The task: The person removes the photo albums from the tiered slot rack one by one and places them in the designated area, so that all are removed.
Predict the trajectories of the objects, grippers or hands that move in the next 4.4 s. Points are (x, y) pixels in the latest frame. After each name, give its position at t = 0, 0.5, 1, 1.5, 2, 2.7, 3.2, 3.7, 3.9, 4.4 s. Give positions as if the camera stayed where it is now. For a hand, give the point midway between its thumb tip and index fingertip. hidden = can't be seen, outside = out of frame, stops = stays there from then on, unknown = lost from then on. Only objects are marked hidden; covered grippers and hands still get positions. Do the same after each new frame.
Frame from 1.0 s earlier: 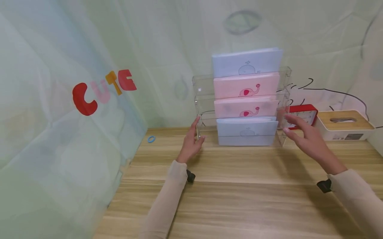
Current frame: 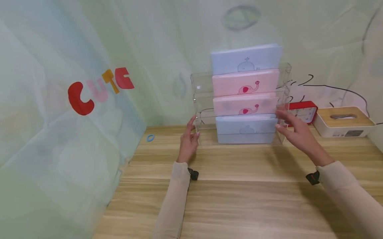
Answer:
right hand: (267, 119) (263, 117) (259, 118) (257, 120) (258, 118) (260, 118) (259, 119) (254, 119) (254, 119) (255, 116)

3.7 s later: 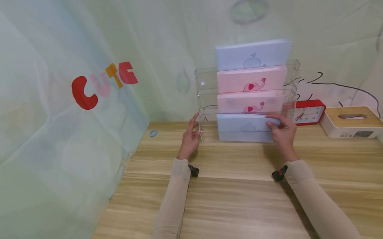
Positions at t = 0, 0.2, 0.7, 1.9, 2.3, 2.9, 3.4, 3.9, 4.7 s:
light blue whale photo album: (248, 127) (247, 127) (246, 125) (245, 122) (246, 127) (245, 138) (240, 145) (236, 151) (233, 152)
right hand: (259, 118) (259, 117) (260, 114) (263, 109) (263, 112) (261, 119) (254, 126) (246, 132) (241, 134)

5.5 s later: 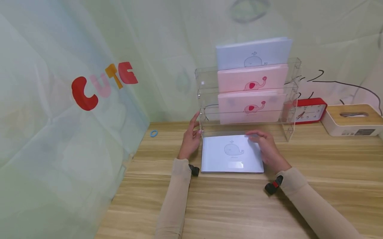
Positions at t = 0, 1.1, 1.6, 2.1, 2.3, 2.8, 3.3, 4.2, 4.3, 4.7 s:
right hand: (240, 135) (242, 140) (244, 138) (246, 137) (248, 136) (249, 135) (250, 130) (263, 105) (265, 104) (270, 99)

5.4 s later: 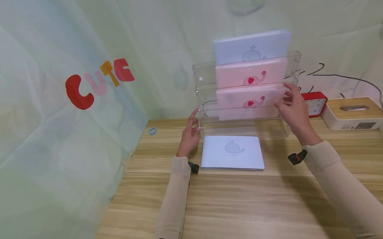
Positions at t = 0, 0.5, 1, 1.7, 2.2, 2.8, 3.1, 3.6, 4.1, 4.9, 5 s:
pink elephant photo album: (250, 103) (250, 103) (250, 103) (250, 103) (249, 103) (250, 103) (250, 101) (250, 94) (251, 93) (254, 93) (254, 93)
right hand: (271, 91) (272, 90) (270, 87) (263, 90) (262, 90) (261, 88) (263, 86) (266, 80) (269, 79) (275, 80) (276, 80)

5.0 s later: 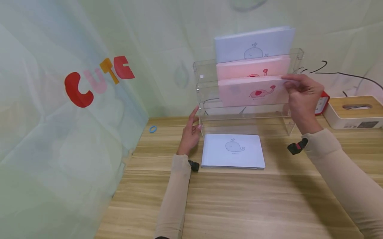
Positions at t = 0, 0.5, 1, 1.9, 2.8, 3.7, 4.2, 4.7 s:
pink elephant photo album: (256, 91) (261, 91) (269, 99) (285, 112) (298, 122) (304, 134) (305, 140) (303, 144)
right hand: (278, 78) (285, 77) (292, 83) (310, 92) (328, 99) (328, 107) (327, 112) (324, 117)

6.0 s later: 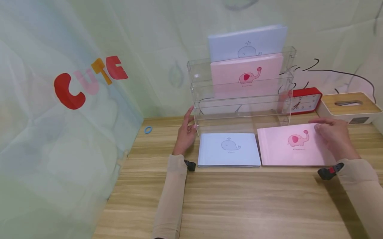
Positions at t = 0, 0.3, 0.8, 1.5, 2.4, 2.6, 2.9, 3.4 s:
right hand: (308, 124) (304, 127) (301, 126) (302, 122) (294, 96) (293, 90) (289, 85) (282, 77)

